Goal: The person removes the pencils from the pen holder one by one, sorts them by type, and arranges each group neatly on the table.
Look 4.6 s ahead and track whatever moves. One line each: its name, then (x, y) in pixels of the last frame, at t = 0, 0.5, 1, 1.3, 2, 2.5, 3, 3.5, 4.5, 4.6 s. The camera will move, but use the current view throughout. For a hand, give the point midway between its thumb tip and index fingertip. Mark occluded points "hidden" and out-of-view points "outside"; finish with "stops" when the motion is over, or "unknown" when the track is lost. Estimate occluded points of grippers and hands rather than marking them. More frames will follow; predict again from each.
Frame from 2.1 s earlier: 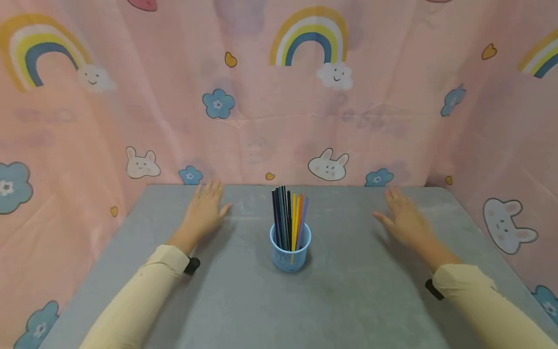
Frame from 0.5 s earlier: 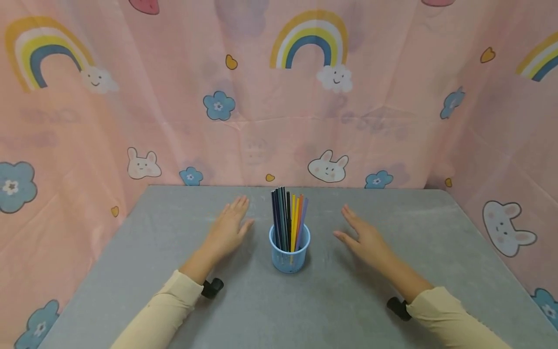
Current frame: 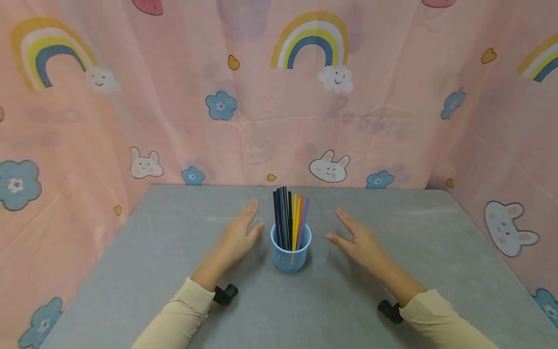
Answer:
purple pencil: (303, 228) (303, 228) (303, 228) (303, 228) (303, 228) (302, 228) (302, 227) (319, 207) (330, 230) (329, 232)
left hand: (269, 211) (278, 219) (281, 221) (283, 223) stops
right hand: (338, 221) (330, 220) (324, 223) (323, 220) (315, 213) (313, 208) (313, 207) (336, 179) (339, 200) (337, 204)

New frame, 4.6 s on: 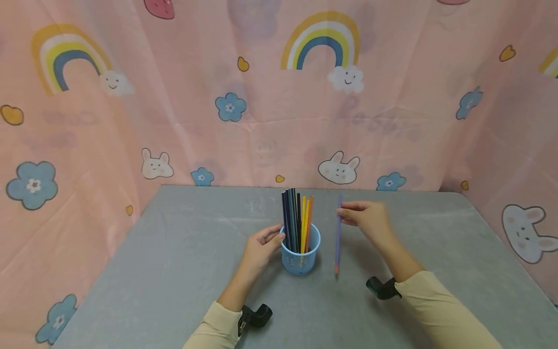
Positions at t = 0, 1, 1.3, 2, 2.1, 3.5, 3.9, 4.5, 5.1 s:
purple pencil: (338, 235) (332, 254) (331, 256) stops
right hand: (347, 206) (337, 227) (335, 231) (333, 234) (332, 234) (329, 211) (322, 208) stops

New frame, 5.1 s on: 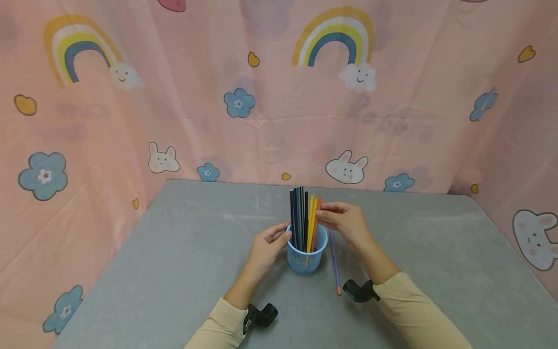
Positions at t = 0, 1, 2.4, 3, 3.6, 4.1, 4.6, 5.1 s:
orange pencil: (316, 227) (323, 215) (353, 201) (357, 221) (353, 239) (354, 250) (353, 256) (353, 258)
right hand: (325, 207) (334, 192) (366, 175) (365, 194) (358, 213) (357, 223) (355, 231) (354, 235)

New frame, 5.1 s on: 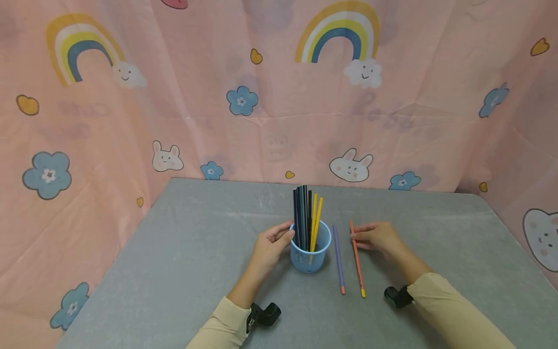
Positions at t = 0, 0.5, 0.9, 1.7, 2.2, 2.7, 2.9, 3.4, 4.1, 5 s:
yellow pencil: (316, 228) (316, 228) (316, 228) (316, 228) (316, 228) (316, 228) (317, 228) (316, 228) (325, 213) (353, 203)
right hand: (359, 234) (360, 236) (360, 237) (353, 217) (337, 209) (330, 205) (327, 205) (326, 204) (338, 185) (373, 174)

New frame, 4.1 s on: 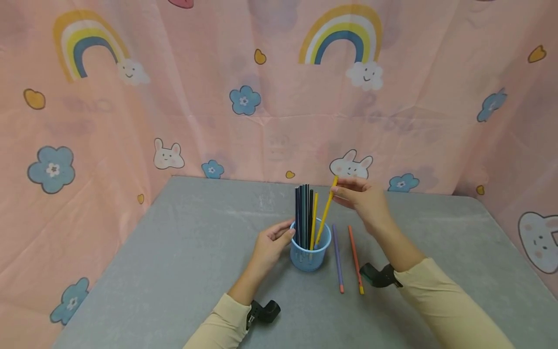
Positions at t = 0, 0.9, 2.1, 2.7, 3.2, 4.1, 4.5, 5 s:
yellow pencil: (326, 212) (355, 203) (373, 223) (371, 237) (372, 249) (366, 256) stops
right hand: (339, 185) (374, 174) (387, 191) (379, 204) (376, 215) (369, 228) (367, 230) (367, 224)

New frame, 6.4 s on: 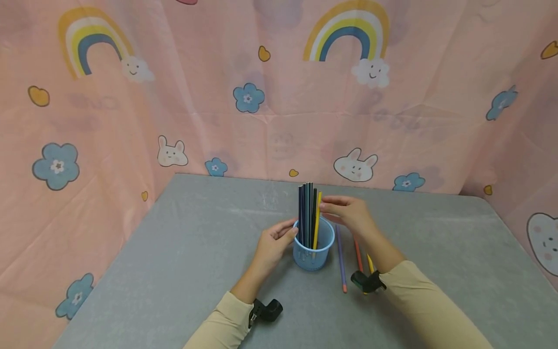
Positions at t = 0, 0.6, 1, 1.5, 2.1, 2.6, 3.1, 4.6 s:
yellow pencil: (317, 224) (318, 224) (321, 222) (327, 218) (335, 209) (343, 205) (361, 202) (388, 243)
right hand: (327, 201) (327, 201) (332, 199) (339, 192) (350, 182) (361, 178) (381, 175) (391, 210)

